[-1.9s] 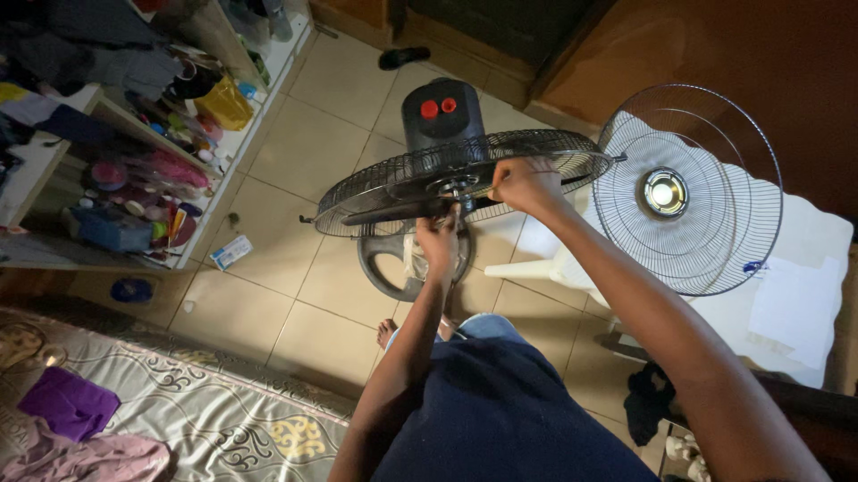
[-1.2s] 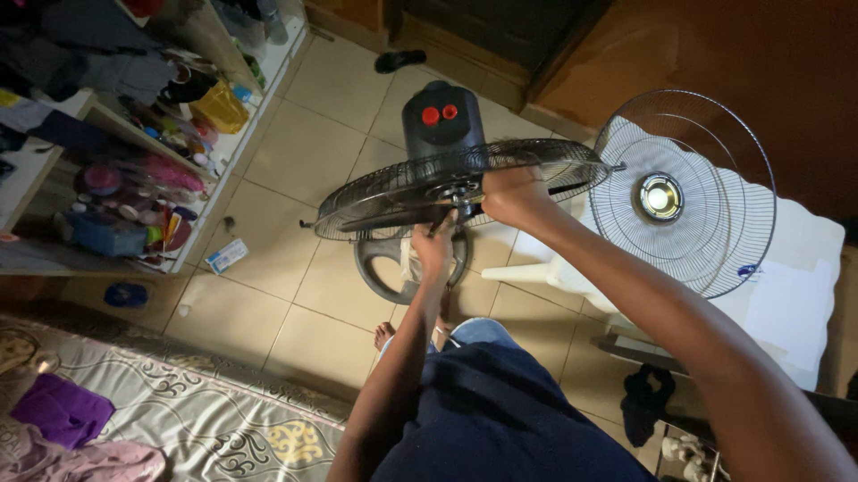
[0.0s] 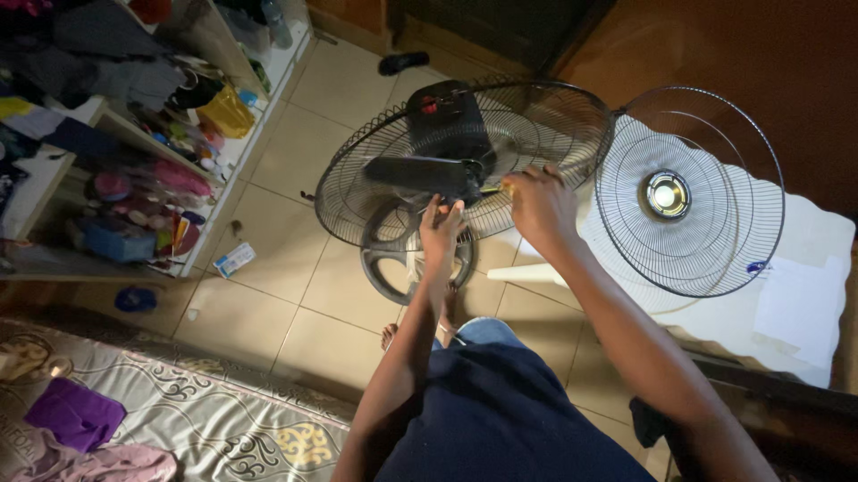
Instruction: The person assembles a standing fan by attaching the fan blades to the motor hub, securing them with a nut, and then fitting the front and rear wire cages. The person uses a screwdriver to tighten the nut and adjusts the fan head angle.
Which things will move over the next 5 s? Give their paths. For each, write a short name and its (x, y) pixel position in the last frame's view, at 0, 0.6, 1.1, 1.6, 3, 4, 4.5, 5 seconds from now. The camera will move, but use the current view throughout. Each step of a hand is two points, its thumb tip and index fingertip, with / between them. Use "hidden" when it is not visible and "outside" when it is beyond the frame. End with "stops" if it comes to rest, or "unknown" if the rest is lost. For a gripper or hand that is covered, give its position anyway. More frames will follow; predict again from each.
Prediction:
black standing fan: (453, 161) (458, 160) (468, 171) (467, 164) (506, 146) (447, 177) stops
front wire cage with gold badge: (677, 193) (677, 193) (677, 193) (677, 193) (677, 193) (677, 238) (560, 361) (472, 257)
yellow screwdriver: (501, 189) (502, 179) (497, 181) (517, 204) hidden (734, 319) stops
left hand: (457, 207)/(440, 197) (458, 213)/(439, 201) (466, 208)/(452, 213) (459, 203)/(448, 208) (426, 214)/(401, 201) (553, 293)/(546, 288) (417, 291)/(454, 298) (315, 292)/(333, 291)
right hand: (517, 193)/(505, 182) (507, 179)/(509, 172) (501, 183)/(502, 180) (534, 215)/(537, 205) (731, 285)/(776, 287) (702, 326)/(711, 316) unknown

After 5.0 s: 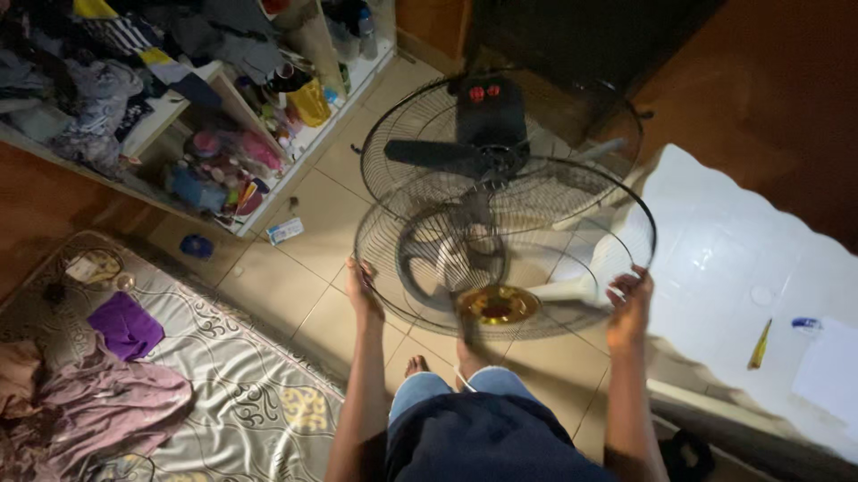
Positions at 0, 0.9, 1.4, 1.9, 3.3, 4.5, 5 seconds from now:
black standing fan: (493, 150) (493, 150) (493, 150) (486, 146) (486, 144) (509, 119) (494, 129)
front wire cage with gold badge: (501, 254) (495, 215) (496, 208) (498, 188) (505, 190) (482, 181) (481, 186)
left hand: (349, 260)/(365, 264) (350, 246)/(355, 234) (348, 230)/(354, 218) (387, 215)/(354, 197) (399, 218)/(373, 174) (383, 214)/(359, 175) (379, 221)/(354, 187)
right hand: (650, 284)/(640, 266) (613, 230)/(634, 203) (614, 232)/(641, 203) (613, 208)/(639, 192) (604, 223)/(629, 201) (616, 160)/(628, 138) (620, 160)/(629, 142)

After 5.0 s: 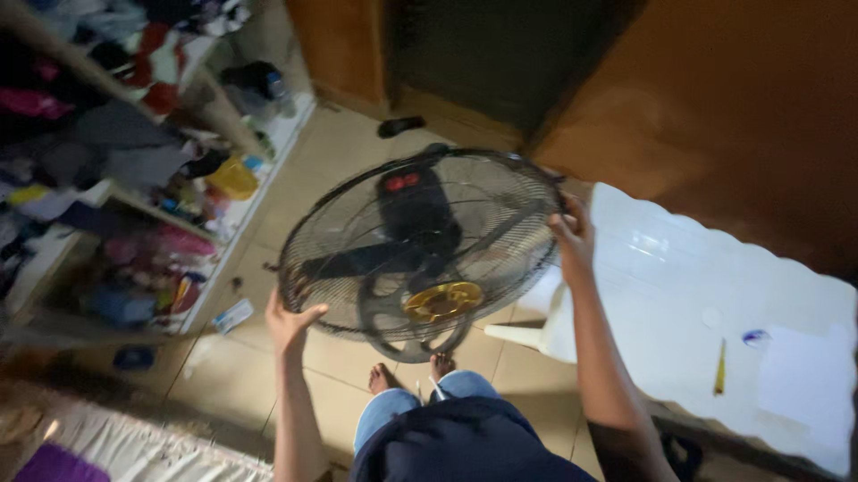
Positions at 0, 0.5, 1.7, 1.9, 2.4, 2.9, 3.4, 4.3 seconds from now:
front wire cage with gold badge: (426, 254) (441, 246) (423, 247) (418, 249) (429, 255) (432, 257) (444, 262) (443, 263)
left hand: (327, 307)/(296, 274) (341, 294)/(304, 262) (321, 291)/(293, 265) (319, 289)/(289, 262) (333, 301)/(300, 266) (337, 295)/(294, 258) (352, 300)/(308, 254) (348, 304)/(315, 260)
right hand: (553, 217)/(559, 196) (548, 211)/(567, 186) (529, 230)/(566, 179) (527, 228)/(560, 184) (579, 194)/(570, 193) (575, 202)/(567, 203) (370, 235)/(364, 227) (302, 263)/(332, 253)

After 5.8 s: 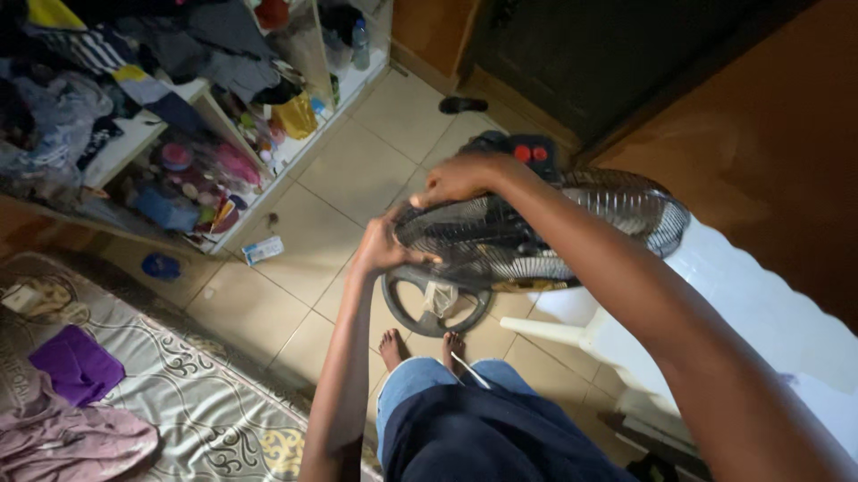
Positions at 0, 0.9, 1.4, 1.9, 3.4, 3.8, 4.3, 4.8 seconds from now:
black standing fan: (526, 212) (496, 209) (503, 222) (523, 210) (470, 210) (489, 230) (526, 236) (518, 193)
front wire cage with gold badge: (539, 246) (483, 250) (482, 268) (498, 246) (438, 243) (485, 277) (544, 286) (538, 230)
left hand: (431, 260)/(414, 200) (421, 277)/(409, 246) (648, 302)/(637, 293) (616, 275)/(615, 260) (689, 323)/(689, 302) (452, 314)/(455, 311) (414, 271)/(419, 269) (402, 271)/(407, 277)
right hand: (417, 207)/(429, 192) (597, 294)/(598, 271) (588, 287)/(581, 272) (594, 280)/(564, 268) (587, 285)/(562, 269) (589, 272)/(561, 256) (580, 270)/(553, 258) (499, 287)/(489, 282)

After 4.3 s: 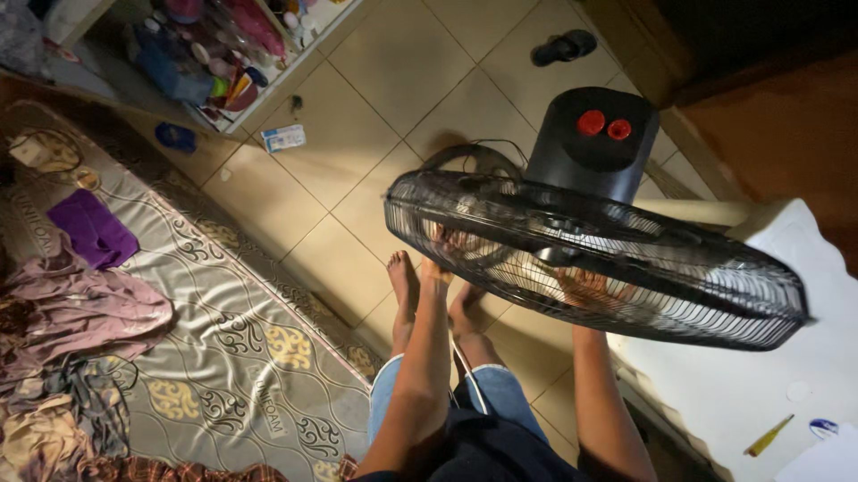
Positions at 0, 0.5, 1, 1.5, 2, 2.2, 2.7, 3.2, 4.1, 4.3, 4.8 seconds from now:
black standing fan: (576, 214) (584, 157) (569, 185) (524, 182) (527, 191) (547, 192) (519, 222) (519, 225) (548, 239) (547, 235) (551, 217)
front wire cage with gold badge: (579, 278) (593, 210) (587, 253) (516, 247) (517, 245) (538, 248) (514, 289) (516, 289) (543, 299) (545, 290) (548, 269)
left hand: (433, 223)/(439, 224) (420, 219)/(424, 227) (421, 224)/(425, 220) (417, 219)/(420, 211) (413, 215)/(406, 206) (412, 215)/(406, 203) (379, 214)/(387, 202) (369, 214)/(391, 201) (404, 245)/(392, 178) (404, 240)/(387, 172) (434, 255)/(382, 170)
right hand: (627, 269)/(599, 246) (525, 262)/(516, 253) (384, 310)/(372, 294) (397, 196)/(403, 185) (394, 209)/(398, 194) (335, 253)/(331, 207) (583, 344)/(593, 219) (555, 340)/(572, 212) (707, 331)/(737, 267) (667, 344)/(749, 258) (677, 309)/(772, 248)

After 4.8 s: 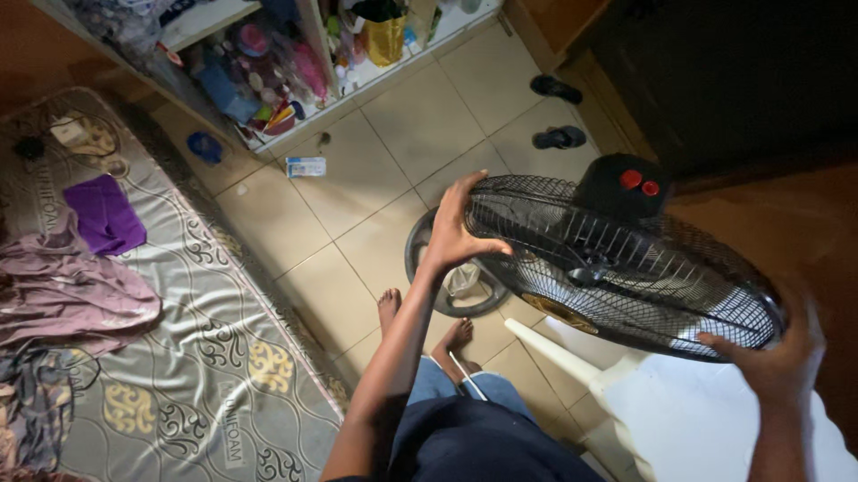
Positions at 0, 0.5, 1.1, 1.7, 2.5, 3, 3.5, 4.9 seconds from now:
black standing fan: (610, 241) (614, 247) (614, 252) (637, 256) (554, 238) (626, 270) (623, 263) (600, 261)
front wire cage with gold badge: (601, 284) (592, 284) (590, 288) (614, 294) (523, 276) (596, 309) (596, 302) (579, 293)
left hand: (510, 253)/(482, 176) (495, 242)/(466, 175) (574, 286)/(639, 185) (594, 285)/(644, 190) (667, 353)/(756, 283) (681, 372)/(763, 287) (689, 337)/(745, 242) (642, 334)/(706, 243)
right hand: (700, 340)/(780, 297) (684, 348)/(770, 322) (670, 349)/(772, 325) (641, 345)/(744, 343) (600, 335)/(586, 302) (633, 328)/(625, 288) (630, 341)/(627, 309) (750, 347)/(754, 346)

